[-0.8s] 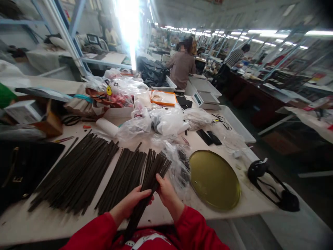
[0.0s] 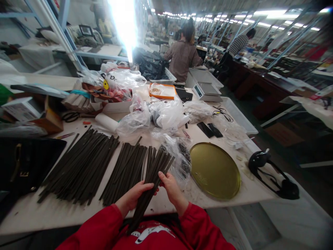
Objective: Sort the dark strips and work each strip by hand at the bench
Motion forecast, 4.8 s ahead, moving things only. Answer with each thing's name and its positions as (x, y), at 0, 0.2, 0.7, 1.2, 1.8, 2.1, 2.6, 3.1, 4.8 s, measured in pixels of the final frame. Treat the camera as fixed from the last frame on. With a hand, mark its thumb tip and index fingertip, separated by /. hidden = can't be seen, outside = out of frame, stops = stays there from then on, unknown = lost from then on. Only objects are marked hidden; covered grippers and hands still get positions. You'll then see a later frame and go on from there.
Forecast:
bundle of dark strips: (149, 184) (149, 185) (150, 187) (150, 184) (137, 172) (139, 172) hidden hidden hidden
smaller pile of dark strips: (124, 174) (124, 174) (124, 174) (124, 174) (124, 174) (123, 168) (127, 181) (127, 181) hidden
left hand: (154, 185)/(156, 184) (153, 186)/(156, 186) (154, 188)/(157, 187) (158, 184)/(157, 185) (145, 169)/(144, 171) (143, 170)/(138, 163) (154, 179)/(160, 186) (145, 179)/(151, 185) (161, 191)/(160, 192)
right hand: (160, 173)/(157, 176) (158, 174)/(157, 179) (160, 176)/(158, 178) (169, 174)/(166, 174) (194, 172)/(191, 170) (196, 171)/(193, 168) (165, 193)/(160, 186) (161, 184)/(158, 179) (165, 185)/(164, 190)

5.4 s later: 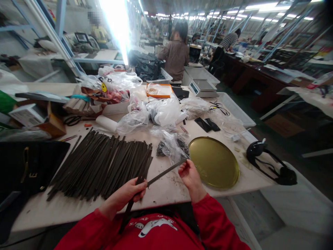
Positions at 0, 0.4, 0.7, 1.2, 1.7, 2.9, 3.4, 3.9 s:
single dark strip: (165, 172) (177, 170) (182, 183) (144, 179) (148, 181) hidden hidden hidden
left hand: (149, 182)/(147, 185) (145, 174)/(143, 176) (149, 168)/(148, 170) (152, 165)/(151, 162) (154, 172)/(154, 170) unknown
right hand: (185, 159)/(185, 163) (177, 169)/(175, 169) (168, 180)/(168, 179) (164, 161)/(162, 163) (157, 162)/(158, 165) (157, 136)/(157, 133) unknown

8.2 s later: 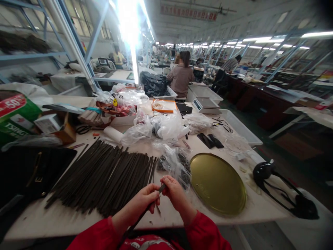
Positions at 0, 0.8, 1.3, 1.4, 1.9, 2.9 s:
single dark strip: (146, 208) (147, 211) (141, 206) (146, 197) (146, 199) (144, 196)
left hand: (160, 192)/(161, 194) (163, 196)/(163, 196) (155, 179)/(157, 175) (153, 170)/(154, 166) (149, 187)/(150, 181) (147, 181)/(149, 180)
right hand: (164, 176)/(163, 182) (164, 191)/(164, 198) (165, 191)/(163, 186) (163, 196)/(163, 186) (156, 203)/(154, 194) (162, 185)/(160, 183)

